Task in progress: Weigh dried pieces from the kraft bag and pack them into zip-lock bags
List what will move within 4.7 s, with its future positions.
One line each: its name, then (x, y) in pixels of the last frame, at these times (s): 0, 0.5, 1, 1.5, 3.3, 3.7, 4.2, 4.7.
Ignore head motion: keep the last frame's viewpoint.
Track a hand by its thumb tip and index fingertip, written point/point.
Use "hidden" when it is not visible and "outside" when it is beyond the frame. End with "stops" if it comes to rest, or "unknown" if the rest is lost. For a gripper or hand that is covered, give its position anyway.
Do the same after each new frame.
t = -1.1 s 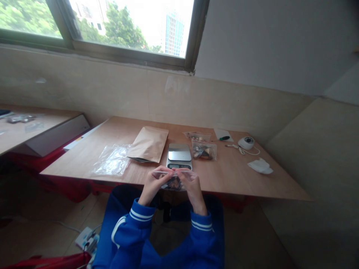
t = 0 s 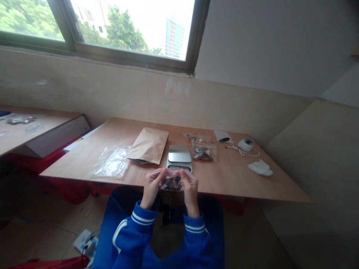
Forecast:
filled zip-lock bag: (172, 181) (186, 177) (204, 156) (202, 150) stops
handful of dark dried slices: hidden hidden hidden hidden hidden hidden (163, 162) (184, 152)
left hand: (168, 168)/(172, 172) (146, 163)/(162, 169) (132, 163)/(145, 168) (137, 167)/(142, 170) (157, 162)/(159, 160) (154, 158)/(156, 154) (154, 153)/(155, 151) (152, 151)/(154, 149)
right hand: (181, 170)/(175, 173) (204, 168)/(194, 173) (215, 152)/(228, 153) (196, 158)/(205, 151) unknown

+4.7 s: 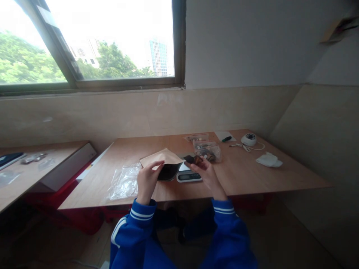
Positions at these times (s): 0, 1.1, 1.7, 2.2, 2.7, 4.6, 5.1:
left hand: (162, 165)/(163, 163) (158, 172)/(158, 169) (160, 171)/(160, 169) (161, 172)/(160, 169) (157, 167)/(157, 165) (158, 174)/(158, 172) (156, 170)/(156, 168)
right hand: (191, 165)/(192, 161) (186, 162)/(188, 152) (161, 179)/(157, 177) (162, 179)/(158, 180) (167, 179)/(163, 175) unknown

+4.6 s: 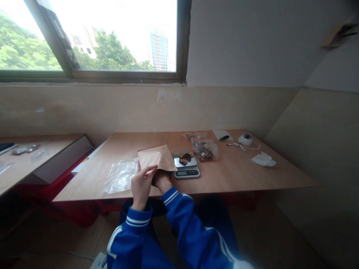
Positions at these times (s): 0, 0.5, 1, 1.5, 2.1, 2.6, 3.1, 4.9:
handful of brown dried slices: hidden hidden (160, 169) (187, 159) (178, 160) (197, 160) (193, 159) (194, 159)
left hand: (156, 169)/(156, 167) (155, 165)/(155, 163) (153, 156)/(153, 155) (147, 153)/(146, 152) (145, 156)/(144, 154) (147, 156)/(146, 154) (148, 156)/(147, 155) (154, 167)/(154, 164)

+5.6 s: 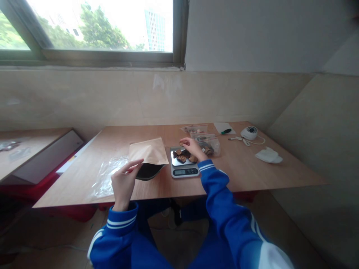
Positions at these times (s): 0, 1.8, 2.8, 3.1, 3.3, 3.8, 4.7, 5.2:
kraft paper bag: (149, 155) (149, 156) (146, 154) (145, 154) (146, 154) (148, 150) (148, 149) (153, 146)
left hand: (141, 164)/(141, 161) (144, 168)/(144, 165) (140, 166)/(141, 164) (136, 162)/(138, 159) (139, 164)/(140, 161) (146, 167)/(148, 164) (139, 170)/(136, 161) (142, 151)/(142, 147)
right hand: (184, 145)/(180, 142) (146, 172)/(142, 172) (176, 143)/(172, 143) (177, 146)/(171, 146) (184, 146)/(175, 144) (215, 175)/(208, 173) (216, 177)/(211, 176) (163, 171)/(151, 163)

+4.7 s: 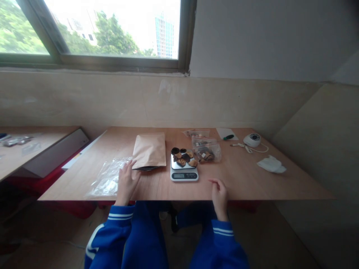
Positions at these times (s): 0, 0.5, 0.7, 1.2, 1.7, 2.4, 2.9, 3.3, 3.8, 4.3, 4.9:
clear zip-lock bag: hidden hidden hidden hidden hidden hidden hidden (114, 173) (115, 174) (148, 172) (152, 179)
left hand: (138, 170)/(137, 161) (143, 152)/(143, 148) (140, 143)/(140, 141) (143, 157)/(145, 154) (145, 158)/(147, 155) (140, 156)/(140, 153) (140, 168)/(142, 166) (126, 181)/(127, 176) (124, 177)/(123, 177) (146, 178)/(143, 168) (142, 180)/(143, 177)
right hand: (214, 183)/(209, 181) (161, 173)/(150, 165) (143, 163)/(142, 161) unknown

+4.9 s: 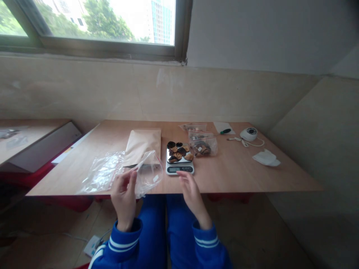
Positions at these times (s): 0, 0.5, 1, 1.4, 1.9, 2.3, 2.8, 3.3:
clear zip-lock bag: (145, 173) (148, 167) (158, 161) (157, 162) (160, 163) (157, 164) stops
handful of dark dried slices: (176, 155) (176, 155) (175, 156) (174, 154) (166, 154) (158, 167) (155, 168) (155, 169)
handful of brown dried slices: (189, 156) (189, 156) (189, 156) (189, 156) (189, 156) (189, 156) (189, 156) (180, 152)
left hand: (135, 174)/(136, 171) (140, 164)/(140, 167) (148, 157)/(148, 159) (147, 159)/(147, 161) (154, 158)/(154, 161) (148, 159)/(150, 159) (143, 161)/(147, 161) (145, 161)/(148, 161)
right hand: (180, 178)/(177, 173) (177, 157)/(175, 149) (172, 160)/(170, 155) (175, 155)/(170, 151) (166, 155)/(161, 147) (163, 155)/(161, 152) (169, 156)/(171, 150) (174, 150)/(172, 147)

